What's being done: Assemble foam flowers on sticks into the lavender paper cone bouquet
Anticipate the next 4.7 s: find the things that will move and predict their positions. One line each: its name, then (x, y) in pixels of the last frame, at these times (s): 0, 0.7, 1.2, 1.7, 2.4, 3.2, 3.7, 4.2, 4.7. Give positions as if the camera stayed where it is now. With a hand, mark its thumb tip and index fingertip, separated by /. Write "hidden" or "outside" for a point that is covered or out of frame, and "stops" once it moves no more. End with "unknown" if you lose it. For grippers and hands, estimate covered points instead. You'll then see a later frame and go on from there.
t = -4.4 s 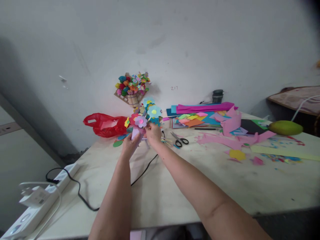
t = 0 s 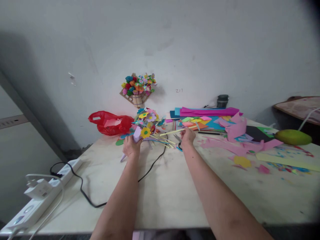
foam flower bouquet in lavender paper cone: (141, 129) (143, 131) (143, 132) (144, 136) (148, 136) stops
light blue foam flower on yellow stick: (195, 127) (184, 129) (182, 129) (179, 129) (173, 126) (134, 120) (126, 125) (126, 125) (111, 135)
black-handled scissors: (179, 142) (179, 142) (179, 142) (179, 142) (179, 142) (179, 142) (181, 140) (182, 139) (173, 140)
left hand: (141, 138)/(134, 136) (144, 135)/(135, 134) (141, 138)/(135, 133) (141, 144)/(133, 137) (167, 136)/(166, 137) (152, 131)/(149, 135) (148, 131)/(147, 135) (146, 132)/(145, 135) (135, 131)/(133, 135)
right hand: (184, 128)/(185, 130) (177, 132)/(178, 133) (175, 133)/(176, 135) (174, 133)/(175, 136) (167, 134)/(170, 139) (162, 143)/(163, 146) unknown

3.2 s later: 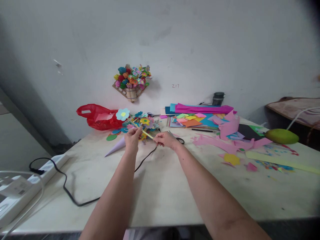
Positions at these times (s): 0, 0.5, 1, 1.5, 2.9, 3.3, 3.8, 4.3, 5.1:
light blue foam flower on yellow stick: (123, 115) (114, 120) (115, 120) (98, 130) (116, 125) (115, 126) (114, 121) (131, 120) (161, 125)
black-handled scissors: (180, 140) (177, 138) (175, 135) (164, 137) (154, 139) (155, 138) (173, 134) (173, 141) hidden
left hand: (143, 126)/(140, 131) (138, 126)/(138, 131) (136, 128)/(136, 131) (124, 126)/(123, 131) (139, 128)/(136, 131) (139, 127)/(136, 131) (137, 127)/(135, 130) (149, 132)/(147, 135) (127, 131)/(127, 130)

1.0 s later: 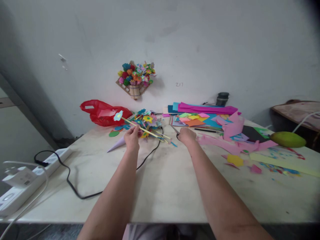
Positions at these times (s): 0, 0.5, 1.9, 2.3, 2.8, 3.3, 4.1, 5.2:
foam flower bouquet in lavender paper cone: (138, 129) (138, 129) (138, 129) (138, 129) (138, 129) (138, 129) (136, 131) (136, 119)
light blue foam flower on yellow stick: (118, 116) (102, 125) (119, 121) (119, 122) (118, 117) (135, 117) (165, 123) (176, 115)
black-handled scissors: (178, 134) (168, 135) (158, 136) (158, 135) (176, 133) (175, 140) hidden (176, 142)
left hand: (140, 125)/(139, 128) (128, 123)/(126, 127) (143, 124)/(139, 128) (143, 124)/(139, 128) (141, 123)/(138, 127) (153, 129)/(150, 132) (131, 127)/(130, 126) (136, 128)/(132, 124)
right hand: (178, 136)/(179, 134) (164, 136)/(164, 135) (152, 139)/(158, 138) (153, 139)/(158, 138) (175, 135)/(177, 134) (177, 139)/(178, 136) (162, 127)/(165, 131) (169, 120)/(170, 124)

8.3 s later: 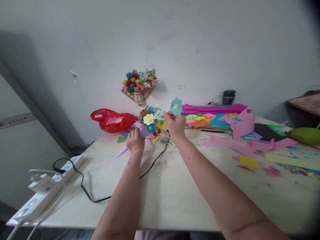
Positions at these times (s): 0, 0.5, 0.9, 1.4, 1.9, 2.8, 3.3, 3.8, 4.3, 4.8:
light blue foam flower on yellow stick: (176, 107) (167, 106) (159, 105) (154, 105) (151, 104) (148, 107) (147, 110) (151, 109) stops
right hand: (164, 112)/(162, 117) (159, 112)/(160, 113) (155, 113)/(155, 113) (153, 112)/(152, 112) (150, 112)/(150, 112) (149, 114)/(148, 111) (149, 115)/(148, 116) (150, 116)/(150, 117) stops

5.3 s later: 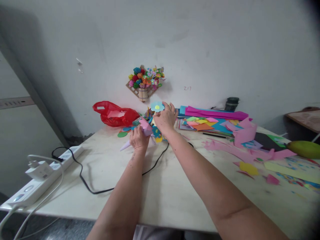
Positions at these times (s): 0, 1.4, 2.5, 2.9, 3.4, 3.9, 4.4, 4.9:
foam flower bouquet in lavender paper cone: (147, 128) (146, 123) (146, 112) (150, 116) (148, 113) (147, 111) (149, 116) (151, 117)
light blue foam flower on yellow stick: (157, 107) (147, 105) (115, 112) (136, 109) (149, 112) (163, 116) (171, 108) (172, 109)
left hand: (148, 131)/(141, 125) (146, 131)/(137, 125) (157, 120)/(145, 119) (157, 124)/(154, 124) unknown
right hand: (158, 113)/(156, 112) (161, 120)/(162, 112) (149, 141)/(149, 133) (156, 142)/(152, 136) (159, 126)/(158, 124) (157, 120)/(158, 125) (161, 114)/(161, 124) (163, 115)/(161, 118)

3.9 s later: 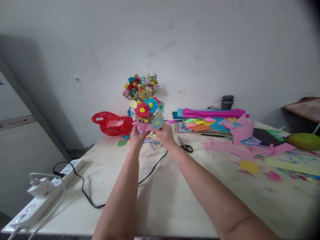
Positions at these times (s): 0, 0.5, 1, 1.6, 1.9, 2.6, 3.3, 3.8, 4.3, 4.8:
foam flower bouquet in lavender paper cone: (143, 119) (146, 123) stops
light blue foam flower on yellow stick: (158, 123) (165, 114) (166, 115) (163, 118) (161, 119) (160, 121) (160, 120) (159, 122) (157, 124) (154, 125)
left hand: (149, 130)/(141, 126) (151, 133)/(144, 127) (152, 135)/(145, 128) (153, 135)/(147, 129) stops
right hand: (153, 127)/(154, 132) (156, 121)/(157, 130) (158, 121)/(157, 124) (156, 124)/(157, 128) (155, 125)/(157, 129) stops

